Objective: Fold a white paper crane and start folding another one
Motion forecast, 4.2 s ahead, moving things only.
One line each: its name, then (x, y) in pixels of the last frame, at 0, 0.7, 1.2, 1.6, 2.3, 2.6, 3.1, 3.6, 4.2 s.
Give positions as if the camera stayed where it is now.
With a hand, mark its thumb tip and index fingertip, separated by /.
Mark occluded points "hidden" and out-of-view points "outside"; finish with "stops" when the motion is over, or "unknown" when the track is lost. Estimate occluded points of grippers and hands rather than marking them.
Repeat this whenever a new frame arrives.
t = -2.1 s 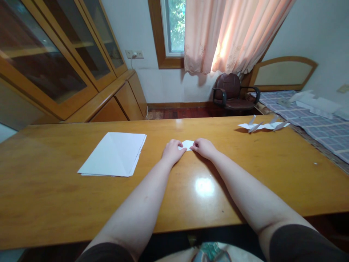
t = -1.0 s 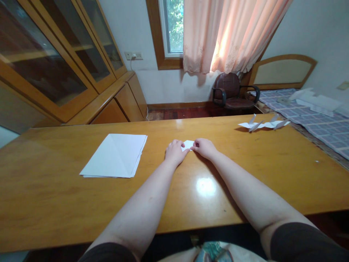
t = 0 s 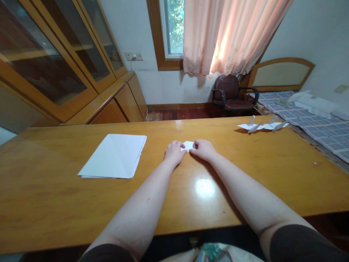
right hand: (191, 150)/(195, 150) (195, 150)/(198, 150) (202, 149)/(202, 149) (199, 148)/(202, 148) (200, 149)/(201, 148) (201, 149)/(200, 148) (194, 149)/(198, 151) (195, 150)/(198, 151) (199, 151)/(201, 147)

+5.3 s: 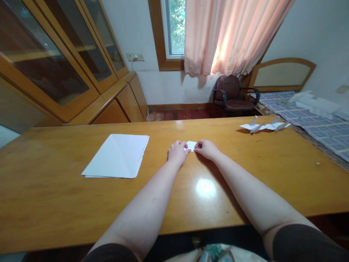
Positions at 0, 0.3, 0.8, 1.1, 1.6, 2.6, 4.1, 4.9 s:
left hand: (190, 151)/(187, 148) (189, 151)/(187, 148) (189, 149)/(187, 148) (190, 151)/(187, 148) (185, 152)/(187, 146) (182, 149)/(186, 147) (189, 149)/(189, 148) (194, 154)/(192, 144)
right hand: (195, 150)/(196, 149) (200, 149)/(198, 147) (195, 150)/(193, 150) (194, 150)/(194, 150) (194, 149)/(194, 150) (193, 151)/(193, 149) (194, 150)/(196, 141) (195, 147)/(194, 149)

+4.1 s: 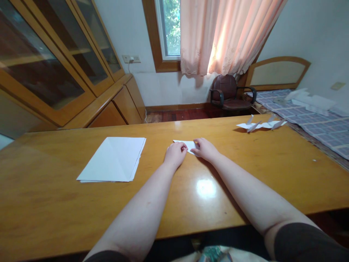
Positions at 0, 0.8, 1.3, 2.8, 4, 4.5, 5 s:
left hand: (186, 150)/(187, 149) (192, 155)/(189, 145) (189, 153)/(188, 145) (186, 149)/(184, 152) stops
right hand: (192, 150)/(193, 142) (193, 148)/(192, 150) (191, 152)/(189, 147) (192, 149)/(194, 151) (192, 149)/(194, 150) (190, 150)/(195, 149) (194, 149)/(198, 149)

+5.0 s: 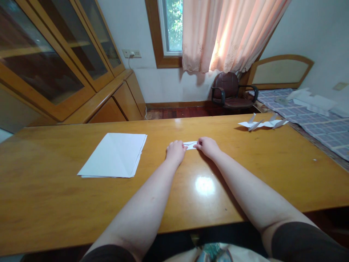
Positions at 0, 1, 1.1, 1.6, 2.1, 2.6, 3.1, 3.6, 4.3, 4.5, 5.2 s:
left hand: (186, 147)/(183, 148) (186, 147)/(183, 148) (186, 147)/(183, 148) (186, 147)/(183, 148) (186, 147)/(183, 148) (182, 148)/(180, 149) (182, 147)/(179, 149) (182, 149)/(178, 148) (182, 148)/(180, 150) (181, 149)/(179, 151) (195, 160)/(192, 148)

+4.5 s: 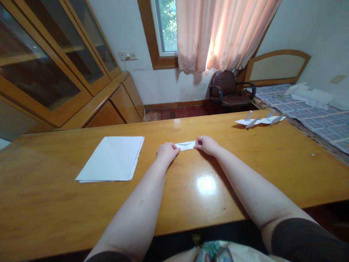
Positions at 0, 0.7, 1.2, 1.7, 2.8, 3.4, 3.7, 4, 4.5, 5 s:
left hand: (179, 150)/(177, 151) (193, 160)/(190, 148) (193, 160)/(189, 149) (193, 160)/(189, 148) (192, 161)/(189, 149) (188, 160)/(187, 150) (187, 158)/(186, 149) (183, 156)/(185, 151) (178, 155)/(179, 153) (184, 150)/(182, 144)
right hand: (194, 147)/(197, 147) (194, 147)/(197, 147) (191, 148)/(196, 148) (195, 148)/(197, 149) (188, 150)/(183, 144) stops

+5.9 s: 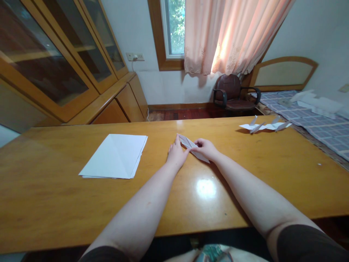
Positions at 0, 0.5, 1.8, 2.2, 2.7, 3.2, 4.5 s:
left hand: (189, 149)/(178, 134) (192, 146)/(189, 143) (189, 146)/(188, 146) stops

